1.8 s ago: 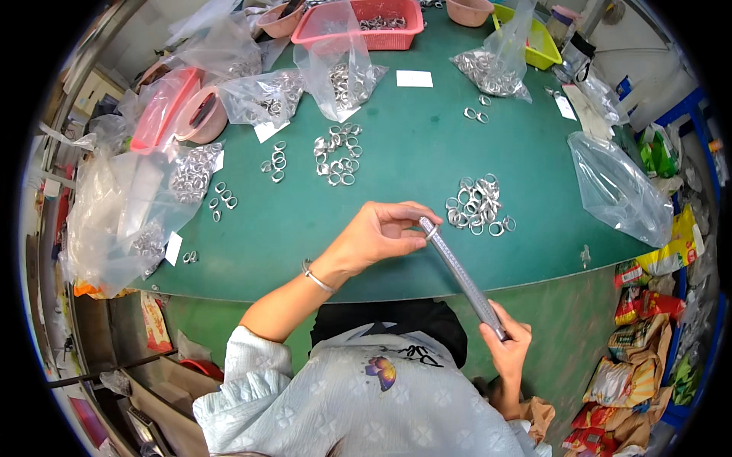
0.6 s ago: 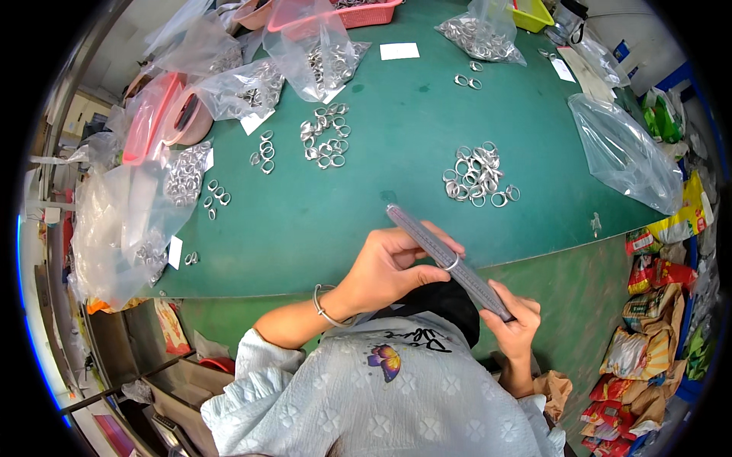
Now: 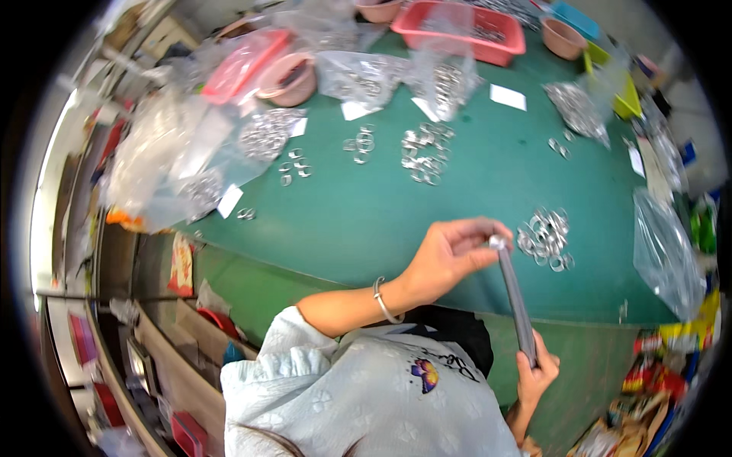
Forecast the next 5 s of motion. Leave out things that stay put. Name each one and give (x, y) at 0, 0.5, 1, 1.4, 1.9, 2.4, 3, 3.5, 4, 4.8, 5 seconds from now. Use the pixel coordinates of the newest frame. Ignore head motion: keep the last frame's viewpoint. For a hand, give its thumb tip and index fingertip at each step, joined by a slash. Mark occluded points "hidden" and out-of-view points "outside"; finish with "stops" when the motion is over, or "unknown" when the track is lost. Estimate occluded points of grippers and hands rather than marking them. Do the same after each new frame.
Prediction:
grey metal ring sizing stick: (517, 302) (504, 293) (506, 293) (495, 294) (475, 309) (474, 312) (481, 312) (489, 286) (483, 279) (503, 289) (530, 291)
silver ring: (496, 242) (337, 195) (360, 172) (411, 215) (475, 306) (479, 312) (487, 315) (489, 282) (483, 270) (457, 226) (450, 216)
left hand: (496, 261)/(507, 232) (346, 205)/(341, 190) (365, 181)/(361, 165) (406, 225)/(417, 204) (469, 318)/(482, 297) (469, 324)/(488, 303) (477, 329)/(495, 306) (483, 288)/(493, 273) (482, 274)/(489, 260) (437, 193)/(442, 170) (437, 196)/(437, 164)
right hand: (513, 353)/(532, 332) (509, 341)/(521, 320) (509, 342)/(521, 321) (501, 344)/(515, 321) (496, 357)/(513, 331) (493, 357)/(510, 331) (492, 354)/(510, 327) (492, 344)/(510, 316) (488, 331)/(508, 308) (504, 336)/(518, 317) (521, 339)/(535, 324)

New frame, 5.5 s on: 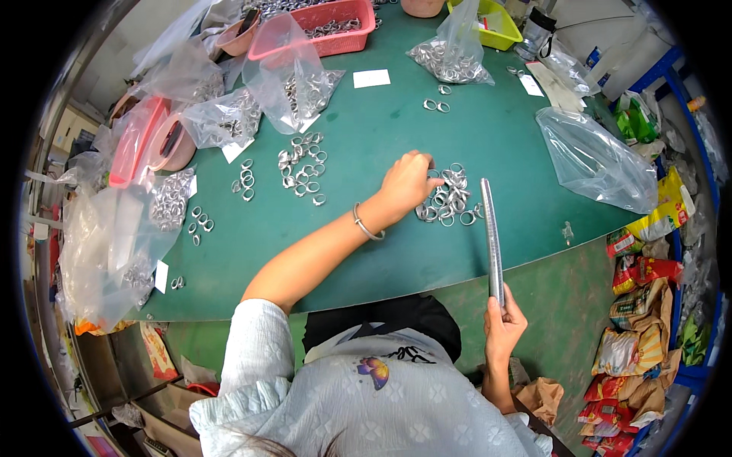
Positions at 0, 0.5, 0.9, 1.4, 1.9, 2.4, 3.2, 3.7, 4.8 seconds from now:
grey metal ring sizing stick: (494, 242) (476, 241) (453, 269) (425, 279) (421, 279) (421, 277) (433, 266) (428, 265) (483, 239)
silver ring: hidden (434, 168) (414, 222) (437, 293) (433, 290) (432, 287) (311, 219) (282, 233) (245, 200)
left hand: (435, 182)/(428, 167) (432, 179)/(431, 167) (408, 235)/(418, 207) (435, 309)/(445, 281) (433, 306)/(442, 279) (425, 302)/(437, 278) (317, 230)/(317, 211) (290, 241)/(286, 225) (419, 186)/(414, 168)
right hand: (489, 299)/(498, 281) (480, 297)/(488, 279) (470, 316)/(480, 291) (454, 326)/(466, 296) (451, 325)/(463, 295) (450, 323)/(461, 294) (460, 310)/(463, 286) (453, 309)/(457, 284) (490, 295)/(497, 277)

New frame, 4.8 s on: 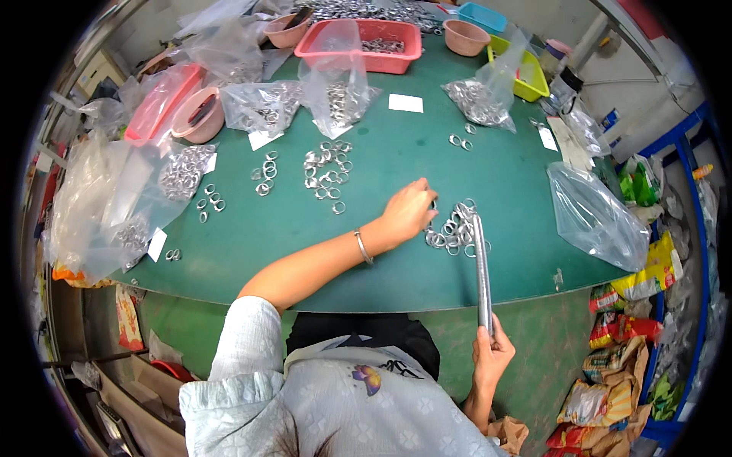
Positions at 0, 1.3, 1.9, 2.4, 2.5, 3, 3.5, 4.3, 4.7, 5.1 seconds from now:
grey metal ring sizing stick: (483, 274) (421, 281) (414, 282) (449, 283) (461, 282) (499, 280) (498, 279) (486, 277) (469, 286) (463, 291)
silver ring: (433, 205) (435, 303) (429, 304) (420, 181) (440, 167) (459, 152) stops
silver ring: hidden hidden hidden hidden hidden hidden hidden (470, 205) (465, 222) (468, 288)
left hand: (435, 214)/(434, 197) (423, 307)/(435, 290) (423, 307)/(432, 291) (422, 186)/(423, 176) (441, 173)/(443, 162) (468, 215)/(475, 201) (459, 218)/(462, 204) (469, 208)/(472, 189) (457, 232)/(459, 222) (462, 290)/(472, 278)
right hand: (481, 327)/(489, 311) (434, 332)/(452, 307) (430, 335)/(447, 307) (455, 331)/(467, 312) (464, 330)/(475, 312) (491, 326)/(500, 313) (490, 324)/(497, 311) (480, 324)/(488, 309) (470, 334)/(483, 316) (466, 341)/(480, 320)

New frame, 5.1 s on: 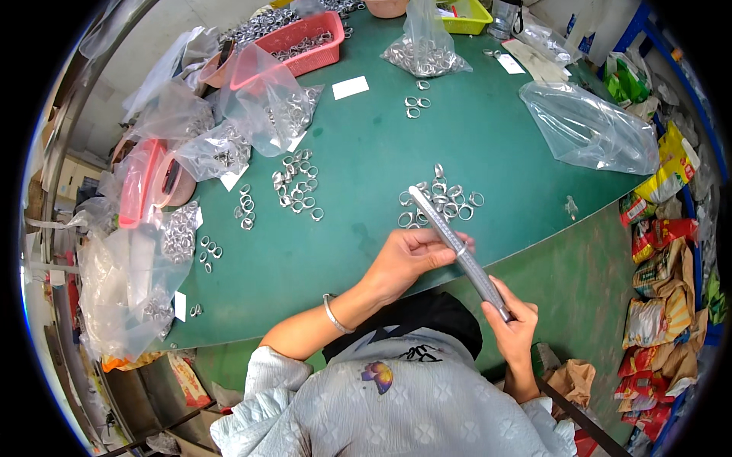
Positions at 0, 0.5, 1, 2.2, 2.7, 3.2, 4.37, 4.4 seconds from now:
grey metal ring sizing stick: (463, 254) (445, 266) (440, 266) (452, 264) (454, 252) (467, 242) (484, 240) (477, 241)
silver ring: (461, 251) (459, 278) (455, 277) (370, 192) (321, 176) (275, 216) (252, 219) (252, 219)
left hand: (454, 257)/(464, 239) (455, 290)/(463, 265) (453, 291)/(460, 268) (371, 195)/(374, 181) (331, 184)/(321, 171) (286, 219)/(276, 208) (416, 193)/(416, 175) (410, 200)/(411, 180)
right hand: (483, 305)/(492, 279) (474, 317)/(485, 286) (470, 318)/(480, 286) (476, 309)/(485, 282) (478, 299)/(485, 274) (487, 291)/(490, 270) (496, 293)/(503, 271) (492, 296)/(498, 273)

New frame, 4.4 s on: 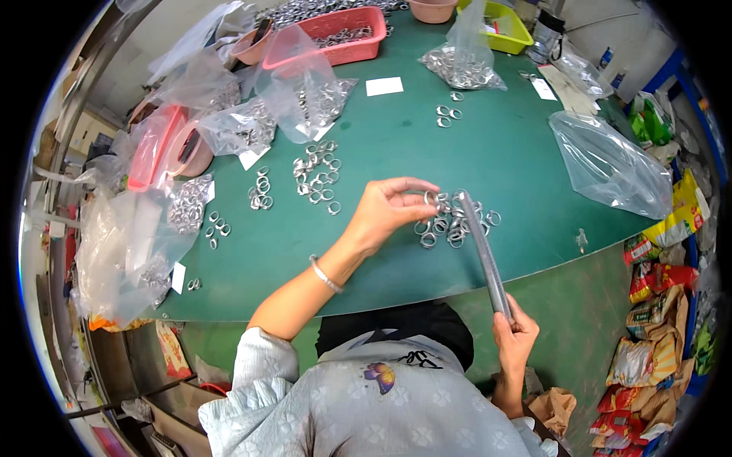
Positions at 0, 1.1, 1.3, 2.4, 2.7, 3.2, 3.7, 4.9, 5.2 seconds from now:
grey metal ring sizing stick: (487, 258) (439, 288) (437, 291) (429, 291) (430, 292) (435, 285) (458, 278) (448, 264) (502, 247)
silver ring: (431, 198) (442, 296) (442, 300) (432, 299) (430, 297) (432, 290) (326, 224) (234, 241) (219, 244)
left hand: (432, 209)/(435, 189) (444, 312)/(451, 285) (443, 315)/(449, 287) (435, 317)/(442, 289) (433, 314)/(439, 287) (435, 303)/(442, 283) (346, 229)/(345, 212) (259, 237)/(242, 219) (422, 209)/(423, 189)
right hand: (494, 314)/(503, 293) (467, 340)/(477, 310) (466, 340)/(477, 308) (457, 341)/(468, 309) (460, 342)/(468, 310) (461, 335)/(468, 307) (477, 327)/(482, 304) (470, 315)/(475, 295) (503, 304)/(510, 285)

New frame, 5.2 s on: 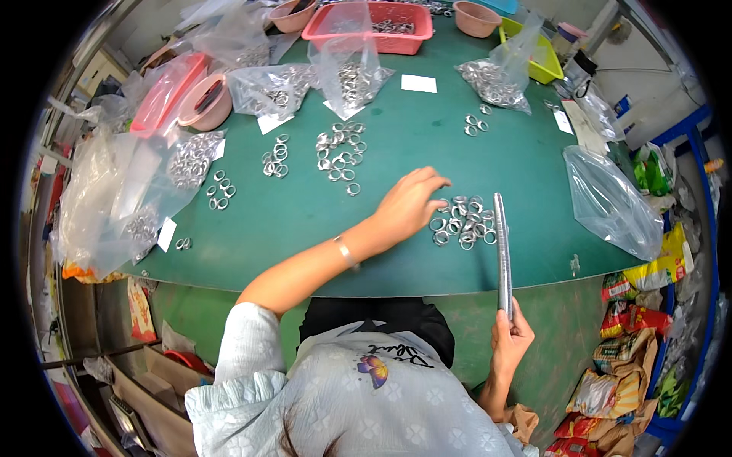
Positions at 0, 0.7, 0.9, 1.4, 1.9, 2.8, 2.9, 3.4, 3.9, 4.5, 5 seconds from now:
grey metal ring sizing stick: (504, 257) (465, 273) (459, 278) (449, 285) (445, 284) (438, 282) (435, 276) (426, 268) (413, 271) (450, 267) (504, 257)
silver ring: hidden (433, 210) (432, 231) (450, 280) (445, 288) (434, 271) (431, 266) (418, 260) (357, 214) (331, 175) (327, 175)
left hand: (439, 207)/(444, 188) (424, 205)/(427, 204) (429, 233)/(432, 216) (447, 292)/(454, 273) (444, 305)/(449, 279) (429, 275)/(441, 261) (428, 271)/(438, 256) (416, 265)/(423, 253) (370, 228)/(386, 226) (337, 185)/(334, 166) (436, 214)/(447, 199)
right hand: (498, 311)/(506, 295) (474, 322)/(486, 300) (471, 324)/(485, 300) (464, 334)/(479, 308) unknown

